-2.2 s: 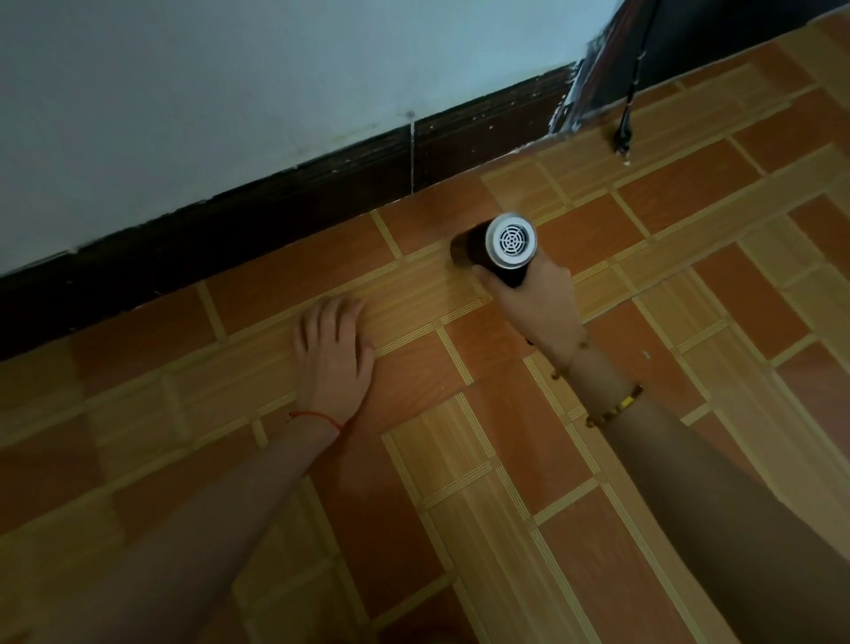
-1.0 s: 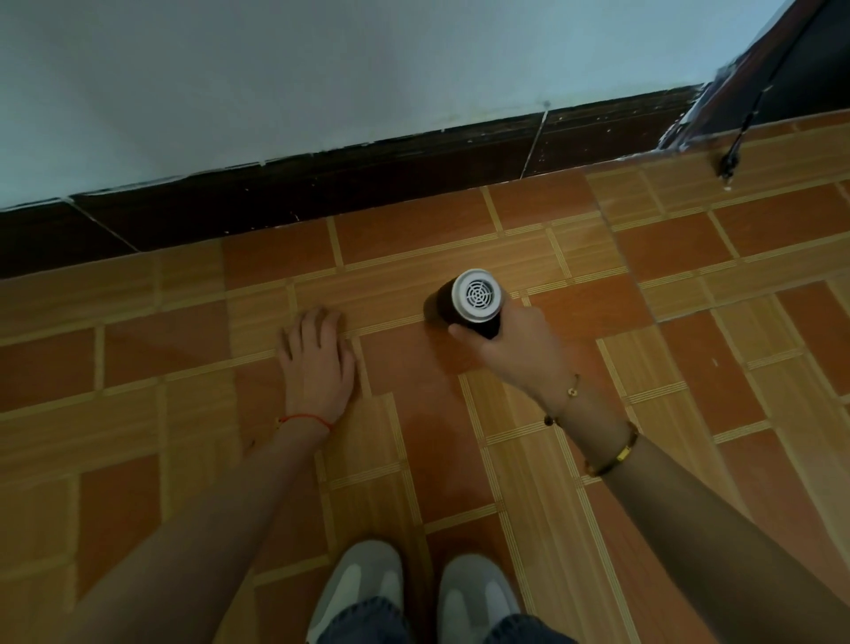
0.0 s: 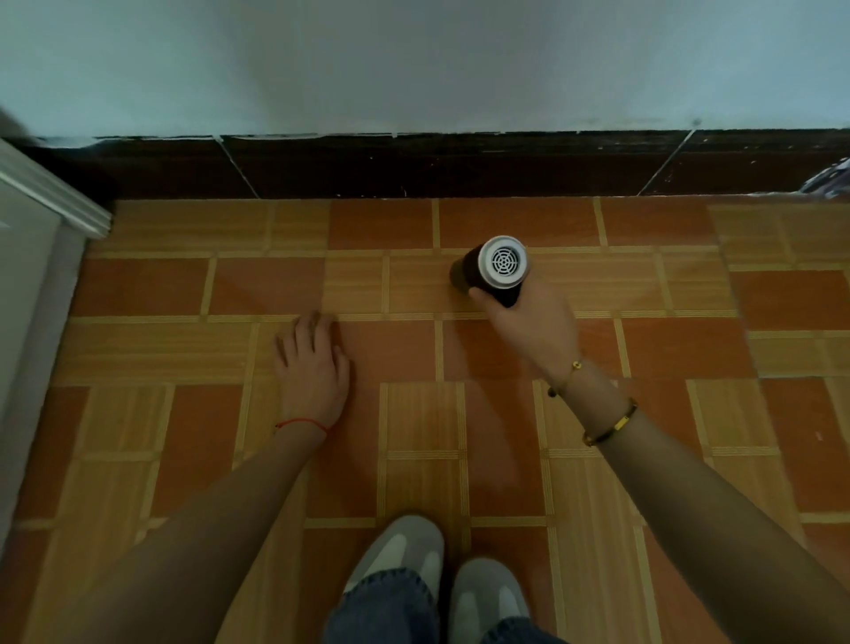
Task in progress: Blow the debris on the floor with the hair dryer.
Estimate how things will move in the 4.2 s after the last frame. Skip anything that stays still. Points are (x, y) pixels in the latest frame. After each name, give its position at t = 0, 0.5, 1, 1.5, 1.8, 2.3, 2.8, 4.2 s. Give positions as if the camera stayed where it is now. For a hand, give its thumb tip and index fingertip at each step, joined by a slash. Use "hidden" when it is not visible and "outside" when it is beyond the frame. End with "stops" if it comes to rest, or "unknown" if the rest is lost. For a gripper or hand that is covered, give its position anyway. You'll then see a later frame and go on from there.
black handheld hair dryer: (493, 268) (419, 267) (389, 249) (444, 215) (470, 211) (381, 217) (329, 221) (190, 235)
left hand: (335, 352)/(323, 321) (319, 348)/(304, 320) (319, 349)/(305, 320) (318, 349)/(306, 319) (318, 349)/(306, 320) (316, 346)/(305, 319) (263, 362)/(259, 339) (233, 370)/(211, 347)
right hand: (473, 288)/(500, 266) (402, 290)/(424, 266) (374, 270)/(396, 235) (425, 236)/(454, 205) (447, 229)/(479, 200) (361, 239)/(385, 208) (311, 247)/(334, 211) (179, 264)/(192, 222)

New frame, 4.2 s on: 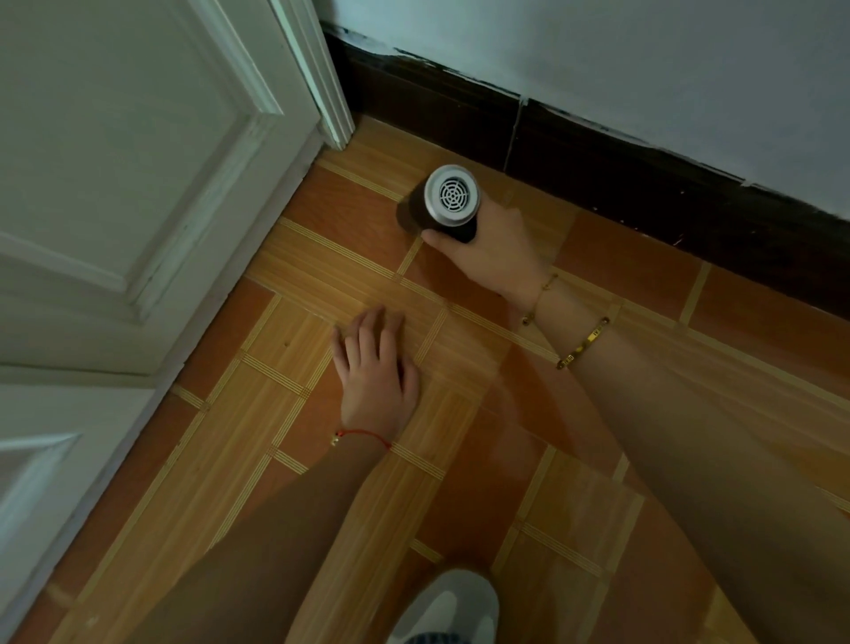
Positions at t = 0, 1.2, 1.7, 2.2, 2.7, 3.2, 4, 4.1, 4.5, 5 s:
black handheld hair dryer: (442, 204) (681, 251) (665, 319) (706, 383) (773, 415) (752, 438) (819, 341) (799, 321) (694, 284) (760, 347)
left hand: (406, 354)/(395, 318) (410, 358)/(397, 324) (483, 373)/(486, 332) (509, 375)/(517, 340) (525, 385)/(537, 350) (542, 386)/(553, 355) (549, 387)/(560, 354) stops
right hand: (422, 233)/(446, 189) (641, 265)/(693, 236) (634, 342)/(675, 301) (675, 404)/(706, 373) (735, 429)/(769, 409) (718, 455)/(744, 434) (774, 352)/(836, 334) (755, 331)/(812, 313) (661, 301)/(707, 272) (723, 360)/(775, 335)

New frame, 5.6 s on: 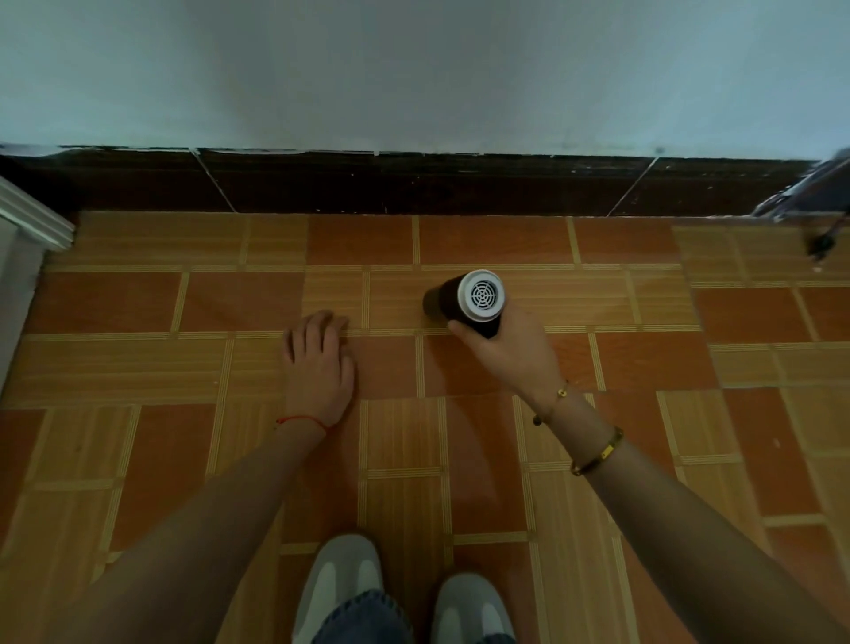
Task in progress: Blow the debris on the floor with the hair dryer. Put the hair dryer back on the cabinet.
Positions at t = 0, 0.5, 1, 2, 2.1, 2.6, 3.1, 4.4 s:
black handheld hair dryer: (469, 300) (485, 326) (470, 281) (410, 288) (407, 272) hidden hidden hidden
left hand: (343, 349)/(339, 326) (354, 348)/(353, 330) (378, 284)/(382, 302) (369, 279)/(379, 280) (363, 262)/(371, 267) unknown
right hand: (450, 321)/(473, 293) (469, 347)/(492, 310) (466, 281)/(455, 305) (400, 286)/(397, 321) (395, 269)/(392, 308) unknown

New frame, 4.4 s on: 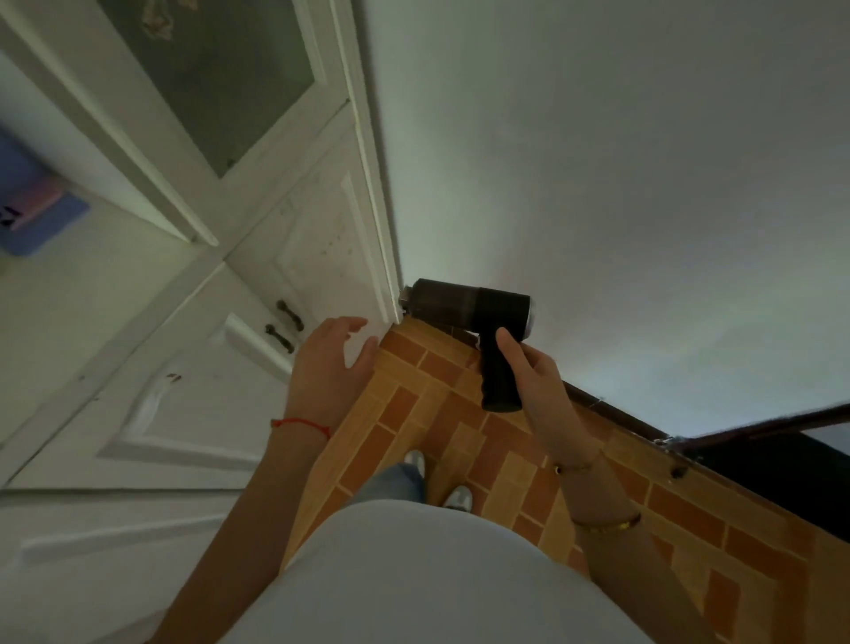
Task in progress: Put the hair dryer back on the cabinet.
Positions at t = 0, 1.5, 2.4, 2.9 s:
black handheld hair dryer: (483, 319) outside outside outside
left hand: (373, 338)/(363, 322) outside outside outside
right hand: (500, 335)/(481, 350) outside outside outside

